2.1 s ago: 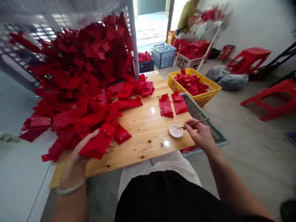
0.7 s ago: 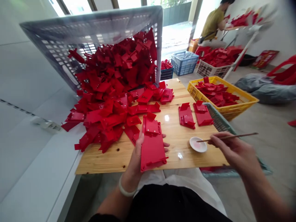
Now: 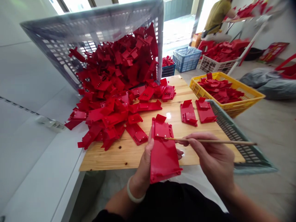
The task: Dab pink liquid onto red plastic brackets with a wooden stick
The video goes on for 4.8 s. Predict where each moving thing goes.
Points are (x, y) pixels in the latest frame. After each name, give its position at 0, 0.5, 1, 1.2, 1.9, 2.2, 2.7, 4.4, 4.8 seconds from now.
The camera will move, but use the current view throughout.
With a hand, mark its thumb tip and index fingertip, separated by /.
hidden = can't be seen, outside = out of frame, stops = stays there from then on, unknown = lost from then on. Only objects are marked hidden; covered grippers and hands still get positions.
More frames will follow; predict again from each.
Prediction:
wooden stick: (210, 141) (209, 143) (214, 150) (209, 153) (209, 151) (213, 149) (228, 148) hidden (231, 137)
red plastic bracket: (164, 151) (165, 152) (166, 151) (167, 151) (167, 150) (168, 149) (174, 144) hidden hidden
red plastic bracket: (134, 118) (134, 118) (134, 118) (134, 118) (134, 118) (134, 118) (134, 118) (135, 115) (133, 130)
left hand: (150, 136)/(174, 145) (152, 136)/(174, 143) (156, 137)/(159, 128) (159, 138)/(152, 127) (158, 134)/(158, 125) (160, 134)/(162, 127) (168, 131)/(171, 127) (134, 117)/(131, 115) (127, 133)/(126, 129)
right hand: (188, 138)/(189, 137) (187, 140)/(187, 140) (186, 145)/(184, 142) (182, 147)/(178, 143) (184, 147)/(181, 144) (187, 145)/(185, 142) (201, 142)/(201, 139) unknown

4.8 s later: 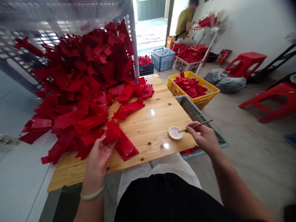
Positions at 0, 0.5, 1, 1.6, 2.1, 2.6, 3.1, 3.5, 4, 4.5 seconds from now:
wooden stick: (196, 126) (187, 128) (186, 128) (200, 125) (184, 144) (178, 149) (177, 131) (172, 131) (170, 128) (171, 129)
red plastic bracket: (111, 133) (112, 134) (116, 134) (135, 140) (140, 140) (140, 141) (139, 142) (139, 141) (140, 141) (141, 141)
left hand: (106, 137)/(104, 132) (109, 143)/(108, 129) (125, 139)/(122, 129) (124, 133)/(145, 136) (132, 139)/(144, 135) (134, 139)/(145, 132) (126, 134)/(149, 141) (126, 134)/(148, 140) (128, 132)/(150, 138) (128, 132)/(150, 139)
right hand: (185, 126)/(186, 128) (182, 129)/(182, 132) (182, 127)/(183, 130) (183, 126)/(184, 125) (163, 145)/(157, 144) (159, 150)/(153, 151) (163, 133)/(160, 134) (161, 134)/(158, 135) (160, 130)/(159, 132) (160, 130)/(160, 133)

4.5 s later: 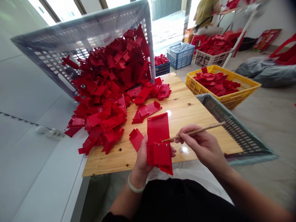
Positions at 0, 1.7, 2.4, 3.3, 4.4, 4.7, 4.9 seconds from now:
wooden stick: (193, 132) (224, 129) (218, 129) (216, 129) (202, 143) (210, 142) (206, 137)
red plastic bracket: (160, 142) (199, 113) stops
red plastic bracket: (136, 139) hidden (148, 138) (152, 135) (165, 148) (163, 147) (162, 146)
right hand: (181, 133)/(180, 136) (213, 126)/(215, 124) (207, 130)/(209, 131) (205, 130)/(209, 133) (178, 142)/(173, 140) (185, 141)/(180, 138) (185, 136)/(183, 134)

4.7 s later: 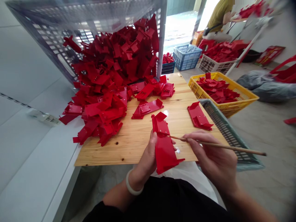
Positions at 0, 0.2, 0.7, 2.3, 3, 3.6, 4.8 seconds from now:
wooden stick: (216, 146) (212, 141) (206, 141) (248, 144) (211, 138) (212, 138) (213, 146)
red plastic bracket: (165, 145) (164, 145) (164, 144) (188, 110) stops
red plastic bracket: (148, 108) (148, 108) (148, 108) (153, 107) (136, 96) (150, 117) (163, 136)
left hand: (154, 129)/(170, 136) (153, 130)/(174, 141) (154, 131)/(176, 141) (157, 102)/(154, 100) (135, 100)/(134, 98) (143, 118)/(155, 116) (157, 139)/(158, 122)
right hand: (189, 142)/(186, 139) (189, 137)/(188, 134) (185, 138)/(184, 138) (224, 136)/(223, 133) (208, 137)/(205, 137) (206, 136)/(206, 139) (185, 144)/(180, 141)

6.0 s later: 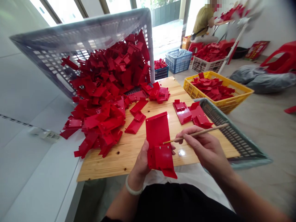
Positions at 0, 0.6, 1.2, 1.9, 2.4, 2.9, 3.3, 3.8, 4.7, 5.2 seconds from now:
wooden stick: (196, 134) (201, 133) (198, 137) (201, 133) (237, 135) (251, 138) (259, 138) (226, 134) (210, 137) (212, 136)
red plastic bracket: (200, 115) (200, 115) (200, 115) (200, 115) (200, 115) (212, 118) hidden hidden hidden hidden
red plastic bracket: (182, 112) (182, 112) (182, 112) (182, 112) (182, 112) (191, 111) hidden hidden hidden hidden
red plastic bracket: (160, 143) (159, 141) (159, 139) (163, 137) (183, 106) (197, 105) hidden hidden hidden hidden
red plastic bracket: (136, 123) (136, 123) (136, 123) (136, 123) (136, 123) (136, 123) (136, 123) (140, 126) (150, 131) (152, 136)
left hand: (145, 138)/(168, 144) (147, 137)/(161, 132) (152, 138)/(156, 127) (154, 134)/(160, 129) (181, 100)/(181, 100) (192, 106)/(188, 104) (175, 110)/(173, 107) unknown
right hand: (184, 135)/(181, 136) (184, 135)/(180, 135) (178, 138)/(174, 138) (186, 133)/(183, 133) (220, 132)/(215, 132) (229, 136)/(225, 133) (238, 134)/(234, 132) (212, 134)/(212, 134) (206, 136)/(207, 139) (206, 137)/(206, 140)

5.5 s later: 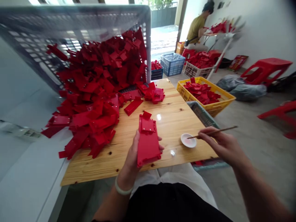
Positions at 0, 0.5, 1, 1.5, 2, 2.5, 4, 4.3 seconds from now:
wooden stick: (213, 132) (205, 144) (196, 152) (190, 152) (196, 143) (195, 144) (223, 140) (228, 139)
red plastic bracket: (148, 141) (156, 150) (155, 148) (153, 147) (155, 147) (158, 146) (183, 118) (191, 115)
left hand: (137, 130)/(157, 137) (143, 135)/(165, 143) (149, 135)/(152, 128) (149, 135)/(151, 127) (145, 135)/(169, 145) (146, 134)/(167, 143) (175, 114)/(174, 114) (153, 105)/(149, 102)
right hand: (198, 134)/(197, 135) (183, 141)/(181, 140) (172, 146)/(168, 143) (170, 146)/(165, 145) (176, 142)/(175, 139) (175, 142)/(174, 139) (207, 137)/(205, 134) (214, 136)/(213, 134)

